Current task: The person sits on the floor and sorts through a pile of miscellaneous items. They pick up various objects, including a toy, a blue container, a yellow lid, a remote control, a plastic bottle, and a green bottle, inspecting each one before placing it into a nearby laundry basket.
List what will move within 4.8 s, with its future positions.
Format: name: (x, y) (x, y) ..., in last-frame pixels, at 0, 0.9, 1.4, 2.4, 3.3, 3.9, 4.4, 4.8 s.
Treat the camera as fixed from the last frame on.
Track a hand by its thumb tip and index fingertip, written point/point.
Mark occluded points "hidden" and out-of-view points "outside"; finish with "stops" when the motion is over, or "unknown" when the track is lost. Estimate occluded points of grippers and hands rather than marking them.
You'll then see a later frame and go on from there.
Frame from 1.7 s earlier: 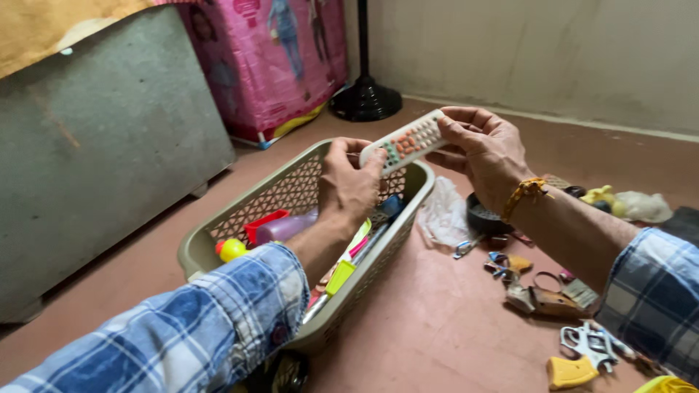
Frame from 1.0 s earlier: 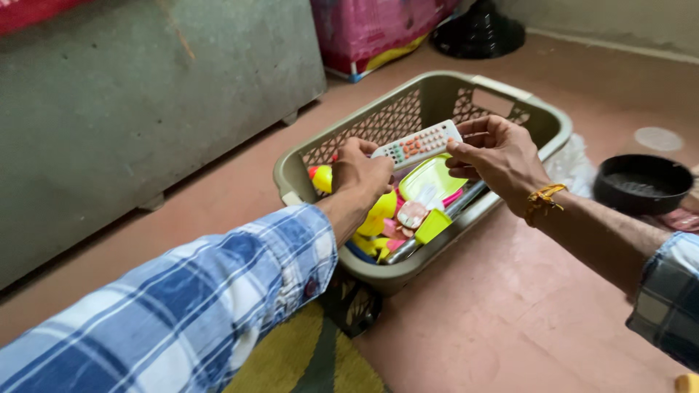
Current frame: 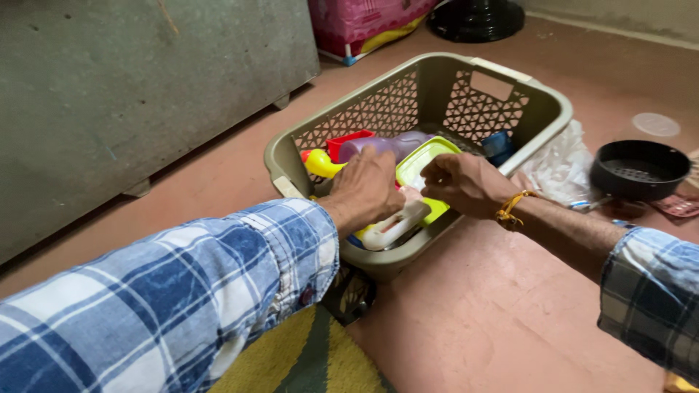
left hand: (401, 195)/(387, 171) outside unknown

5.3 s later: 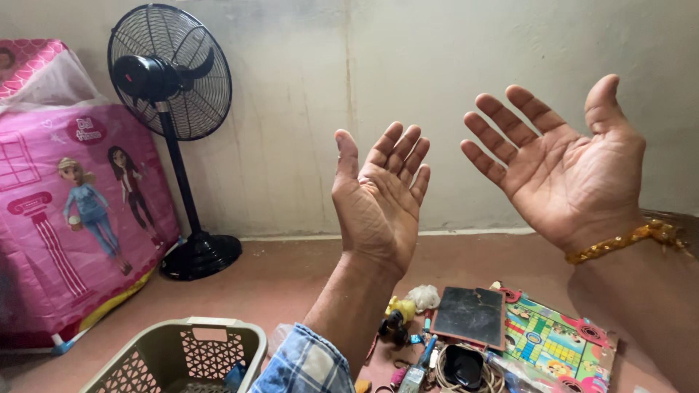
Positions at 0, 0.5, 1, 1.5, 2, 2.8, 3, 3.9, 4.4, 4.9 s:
left hand: (334, 138)/(402, 126) (335, 144)/(397, 133) (353, 170)/(403, 160) (385, 202)/(424, 194) (395, 229)/(430, 223) (407, 242)/(440, 235) (418, 241)/(451, 236) (490, 258)/(512, 259) (561, 304)/(545, 298) outside/(562, 355)
right hand: (623, 76)/(515, 95) (604, 88)/(509, 103) (578, 129)/(495, 140) (547, 173)/(485, 182) (532, 204)/(480, 212) (536, 213)/(485, 218) (549, 225)/(498, 230) (608, 249)/(561, 255) (620, 302)/(602, 304) outside/(625, 374)

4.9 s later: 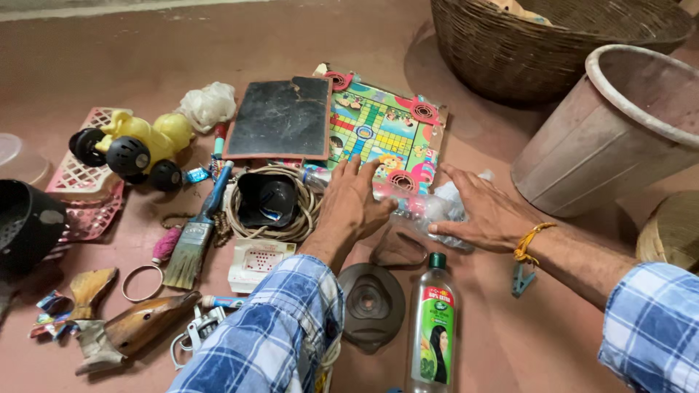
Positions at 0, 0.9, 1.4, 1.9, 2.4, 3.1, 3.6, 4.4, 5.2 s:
clear plastic bottle: (402, 205) (374, 191) (364, 70) hidden hidden hidden hidden outside hidden
left hand: (392, 205)/(374, 157) (362, 204)/(342, 156) (304, 111)/(274, 119) unknown
right hand: (435, 231)/(444, 166) (406, 225)/(425, 183) (410, 139)/(413, 127) outside unknown

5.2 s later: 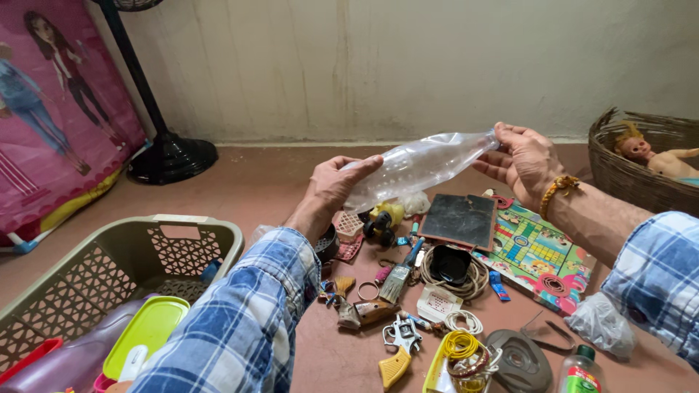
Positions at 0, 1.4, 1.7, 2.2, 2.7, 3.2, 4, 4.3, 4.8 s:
clear plastic bottle: (417, 166) (410, 148) (403, 144) (255, 81) (240, 117) (286, 131) (224, 128) (140, 176) (145, 213)
left hand: (378, 161)/(368, 167) (354, 174)/(353, 111) (355, 189)/(354, 120) (281, 143)/(243, 128) (231, 179)/(202, 132) (285, 163)/(258, 133) (243, 169)/(225, 156) (173, 219)/(111, 179) (167, 248)/(124, 207)
right hand: (501, 123)/(493, 129) (486, 123)/(479, 139) (485, 112)/(476, 121) (433, 101)/(429, 114) (329, 28)/(278, 85) (316, 140)/(318, 150) (258, 145)/(277, 139) (203, 225)/(181, 150) (169, 244)/(118, 211)

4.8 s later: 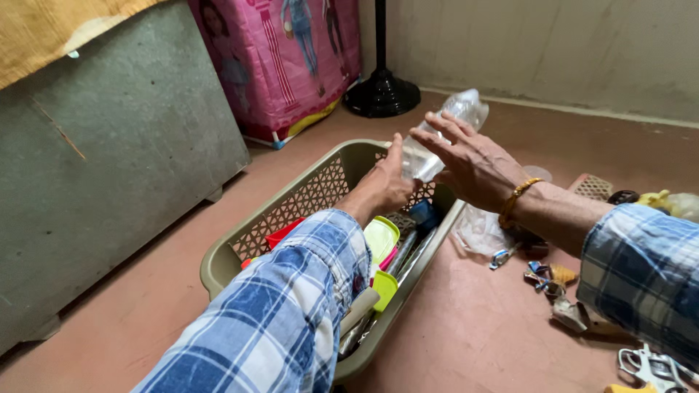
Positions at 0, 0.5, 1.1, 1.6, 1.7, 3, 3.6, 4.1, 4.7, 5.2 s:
clear plastic bottle: (440, 139) (412, 190) (413, 218) (417, 217) (417, 217) (415, 224) stops
left hand: (421, 182)/(392, 130) (389, 230)/(367, 184) (389, 257)/(374, 214) (395, 256)/(391, 228) (399, 258)/(389, 225) (405, 249)/(405, 201) (423, 132)/(429, 154) (544, 42)/(553, 74) outside outside
right hand: (437, 179)/(413, 131) (406, 219)/(381, 186) (390, 246)/(386, 209) (393, 247)/(395, 223) (393, 247)/(396, 222) (404, 245)/(411, 215) (574, 110)/(511, 138) outside/(695, 49) unknown

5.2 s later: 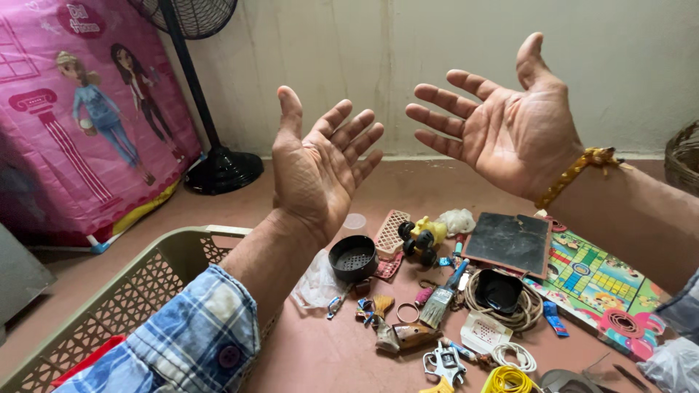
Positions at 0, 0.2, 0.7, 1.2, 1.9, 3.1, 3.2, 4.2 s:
left hand: (276, 96)/(350, 105) (301, 112)/(365, 124) (312, 129)/(373, 142) (342, 133)/(397, 145) (522, 119)/(576, 131) outside outside outside
right hand: (542, 34)/(447, 76) (540, 42)/(449, 82) (535, 58)/(449, 96) (561, 71)/(473, 107) outside/(686, 114) outside outside outside

